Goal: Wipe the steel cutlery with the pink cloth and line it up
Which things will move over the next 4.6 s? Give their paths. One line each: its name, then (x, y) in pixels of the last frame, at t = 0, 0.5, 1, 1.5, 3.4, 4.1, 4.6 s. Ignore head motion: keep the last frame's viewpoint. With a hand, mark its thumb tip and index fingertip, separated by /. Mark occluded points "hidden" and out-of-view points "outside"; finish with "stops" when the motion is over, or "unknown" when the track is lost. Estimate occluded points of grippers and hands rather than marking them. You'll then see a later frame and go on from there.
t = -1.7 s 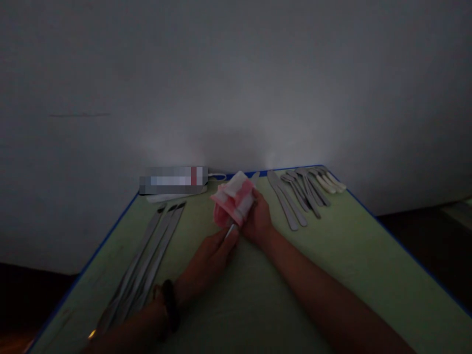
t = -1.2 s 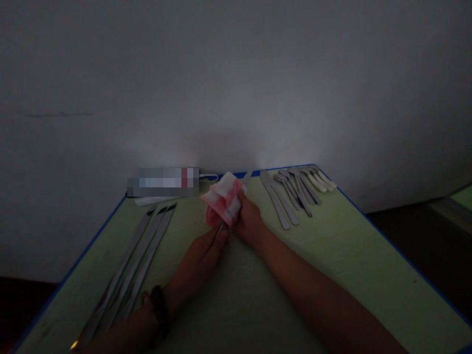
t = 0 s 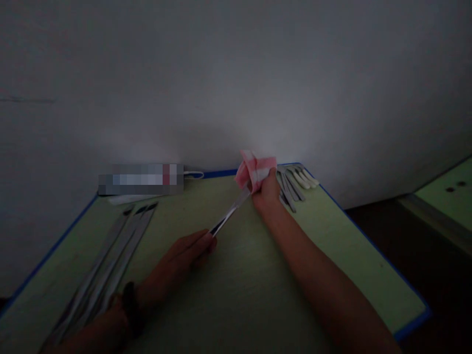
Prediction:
pink and white striped cloth: (254, 170) (238, 188) (214, 215) (214, 215) (217, 214) (217, 214) (209, 222)
steel table knife: (230, 212) (214, 192) (187, 181) (252, 186) hidden (255, 197) (255, 197)
left hand: (212, 236)/(208, 258) (205, 228)/(203, 245) (198, 224)/(201, 220) (214, 237)/(219, 233) (232, 214)/(230, 212) (229, 214)/(230, 211) (209, 229)/(217, 220)

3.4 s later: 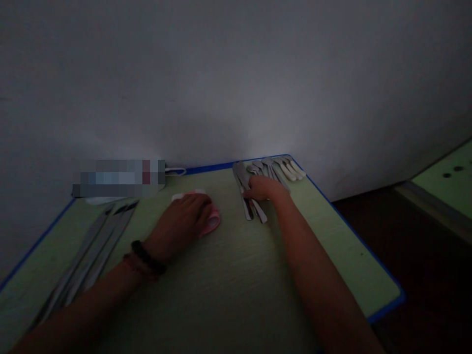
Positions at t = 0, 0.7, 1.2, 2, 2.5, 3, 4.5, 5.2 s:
pink and white striped cloth: (199, 211) (200, 212) (190, 220) (186, 212) (197, 206) (200, 197) (218, 180) (208, 186)
steel table knife: (107, 251) (107, 251) (107, 251) (111, 241) (138, 241) (134, 242) (161, 227) (163, 222)
left hand: (214, 211)/(214, 209) (212, 212)/(214, 208) (189, 228)/(198, 218) (133, 246)/(134, 243) (143, 245)/(148, 235) (140, 247)/(144, 246) (170, 227)/(174, 220) (178, 219)/(179, 222)

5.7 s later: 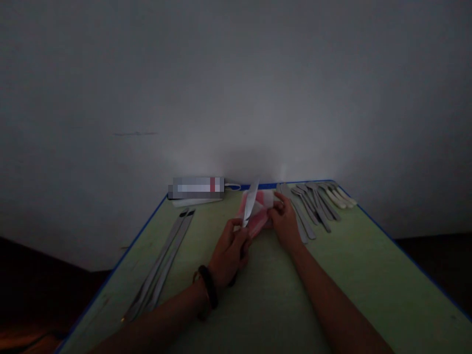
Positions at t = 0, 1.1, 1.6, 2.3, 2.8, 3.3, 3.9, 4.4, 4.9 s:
pink and white striped cloth: (258, 209) (265, 217) (263, 213) (252, 219) (261, 207) (264, 214) (263, 213) (259, 213) (260, 215)
steel table knife: (244, 225) hidden (245, 222) (252, 226) (257, 227) (258, 226) (259, 235) stops
right hand: (270, 211)/(273, 195) (279, 206)/(276, 205) (288, 205)/(281, 205) (264, 208)/(257, 206) (273, 204)/(267, 201) (274, 203)/(263, 207) (275, 201)/(266, 202) (276, 204)/(266, 200) (271, 202)/(261, 204)

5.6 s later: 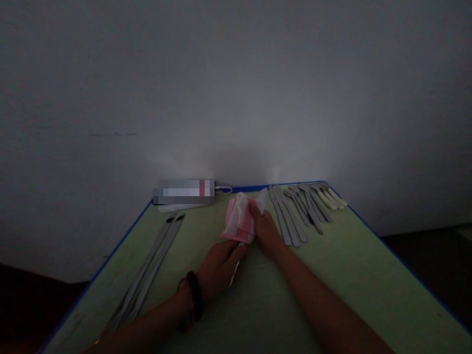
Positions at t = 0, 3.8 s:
left hand: (247, 244)/(244, 262) (255, 257)/(249, 272)
right hand: (254, 205)/(243, 211) (261, 197)/(250, 204)

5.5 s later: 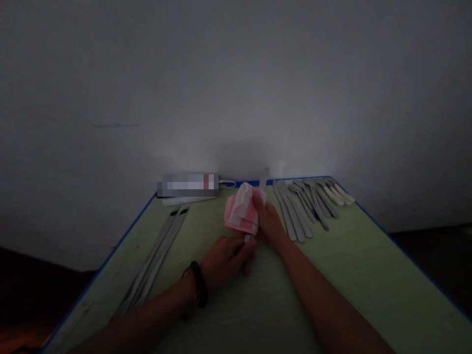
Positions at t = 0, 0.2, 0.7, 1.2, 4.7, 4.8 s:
left hand: (256, 243)/(250, 266) (256, 242)/(248, 266) (249, 231)/(247, 253) (255, 242)/(246, 265) (248, 229)/(244, 255) (248, 229)/(244, 253)

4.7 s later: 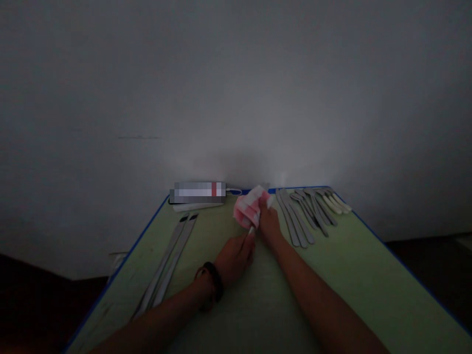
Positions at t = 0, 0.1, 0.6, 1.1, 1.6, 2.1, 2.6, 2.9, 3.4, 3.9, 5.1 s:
pink and white striped cloth: (251, 207) (248, 212) (257, 202) (264, 194) (252, 211) (259, 204) (260, 199) (251, 212) (268, 201) (268, 202) (259, 205)
steel table knife: (254, 225) (253, 224) (262, 218) (262, 213) (253, 225) (260, 223) (262, 217) (254, 225) (264, 224) (266, 223) (257, 222)
left hand: (256, 234)/(252, 258) (256, 234)/(252, 257) (257, 246)/(254, 262) (255, 239)/(251, 259) (255, 233)/(251, 255) (258, 244)/(255, 263) (258, 242)/(253, 261) (257, 238)/(254, 259) (259, 244)/(261, 260) (258, 247)/(257, 257) (254, 237)/(254, 251)

